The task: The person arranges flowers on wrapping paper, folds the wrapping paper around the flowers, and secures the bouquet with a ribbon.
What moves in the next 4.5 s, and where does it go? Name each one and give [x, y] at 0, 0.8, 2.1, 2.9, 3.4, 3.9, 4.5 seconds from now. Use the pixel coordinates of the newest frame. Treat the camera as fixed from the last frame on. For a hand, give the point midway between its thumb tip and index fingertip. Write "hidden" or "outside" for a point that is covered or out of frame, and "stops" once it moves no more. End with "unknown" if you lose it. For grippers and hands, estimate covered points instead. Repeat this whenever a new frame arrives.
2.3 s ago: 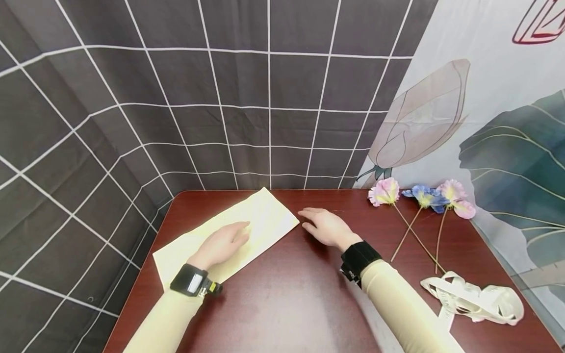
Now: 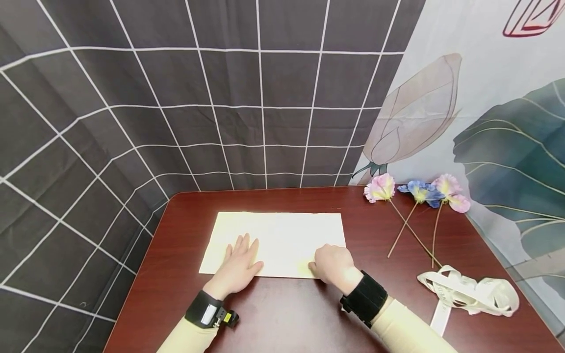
green and cream wrapping paper: [275, 243] [284, 245] [316, 252] [323, 257] stops
left hand: [263, 253] [275, 260] [306, 251] [316, 258] [316, 255] [315, 254] [317, 235]
right hand: [321, 268] [328, 250] [357, 252] [360, 255] [358, 251] [358, 251] [353, 246]

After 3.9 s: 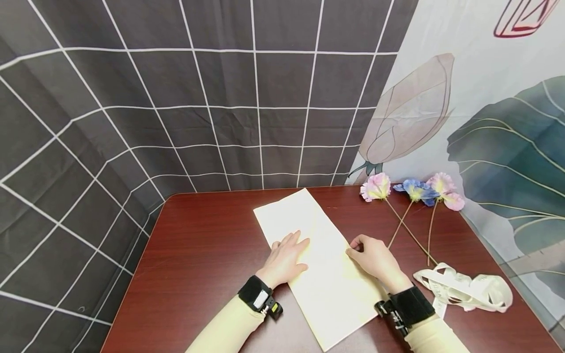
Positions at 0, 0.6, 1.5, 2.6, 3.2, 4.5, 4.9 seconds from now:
green and cream wrapping paper: [317, 258] [317, 257] [317, 260] [312, 254] [295, 266] stops
left hand: [312, 254] [314, 235] [325, 230] [286, 243] [244, 266] [271, 257] [274, 268]
right hand: [354, 250] [350, 245] [339, 246] [338, 267] [345, 267] [353, 257] [338, 263]

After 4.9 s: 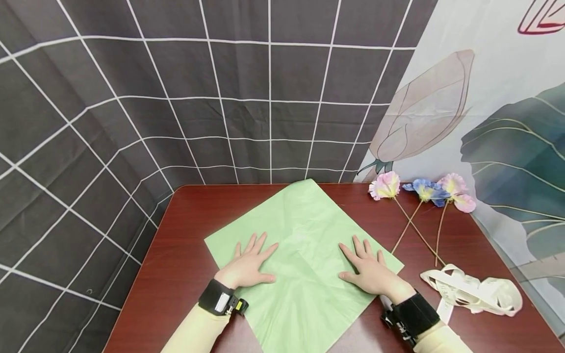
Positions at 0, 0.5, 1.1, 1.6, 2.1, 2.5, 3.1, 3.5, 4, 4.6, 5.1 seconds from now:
left hand: [280, 262] [275, 263] [277, 248] [265, 225] [266, 226] [267, 228] [269, 232] [272, 236] [274, 233] [268, 213] [262, 216]

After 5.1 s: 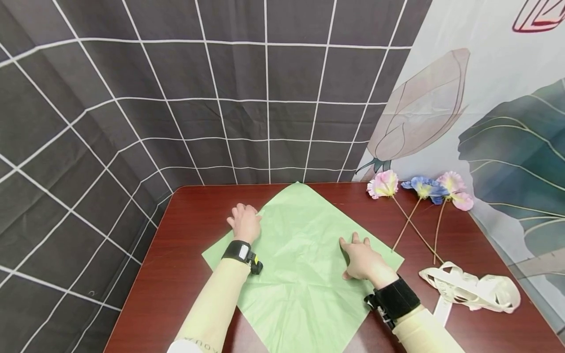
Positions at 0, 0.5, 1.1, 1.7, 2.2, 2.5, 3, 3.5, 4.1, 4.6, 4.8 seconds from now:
green and cream wrapping paper: [302, 263] [302, 263] [302, 260] [303, 253] stops
left hand: [261, 216] [263, 209] [262, 207] [278, 232] [284, 241] [290, 242] [292, 247] [295, 246] [296, 247] [292, 254] unknown
right hand: [345, 258] [345, 259] [345, 257] [344, 249] [345, 246] [346, 244] [346, 244] [349, 244] [383, 219] [409, 232] [411, 237]

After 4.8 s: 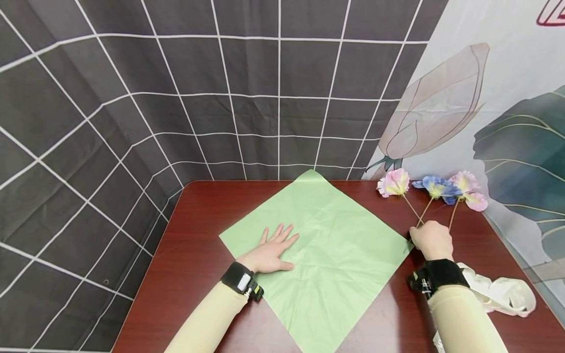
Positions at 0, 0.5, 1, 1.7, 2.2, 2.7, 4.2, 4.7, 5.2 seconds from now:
blue artificial flower: [432, 199] [432, 185] [374, 174] [318, 178] [315, 180] [310, 188] stops
right hand: [422, 236] [419, 225] [367, 219] [324, 225] [319, 224] [315, 230] stops

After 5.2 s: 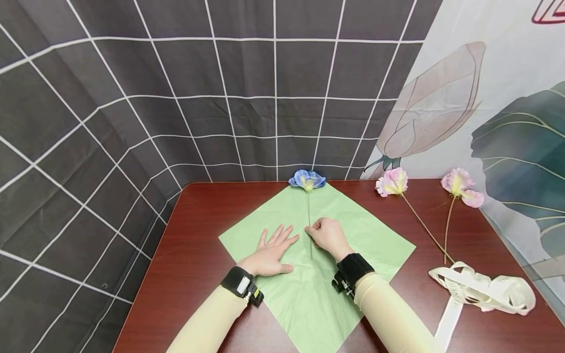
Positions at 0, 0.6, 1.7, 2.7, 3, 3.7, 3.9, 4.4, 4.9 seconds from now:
pink and yellow artificial flower: [401, 193] [401, 193] [401, 193] [399, 193] [399, 189] [390, 180] [378, 179] [339, 184] [320, 187]
right hand: [313, 232] [322, 227] [430, 227] [430, 231] [426, 227] [398, 220] [383, 221] [343, 229] [325, 228]

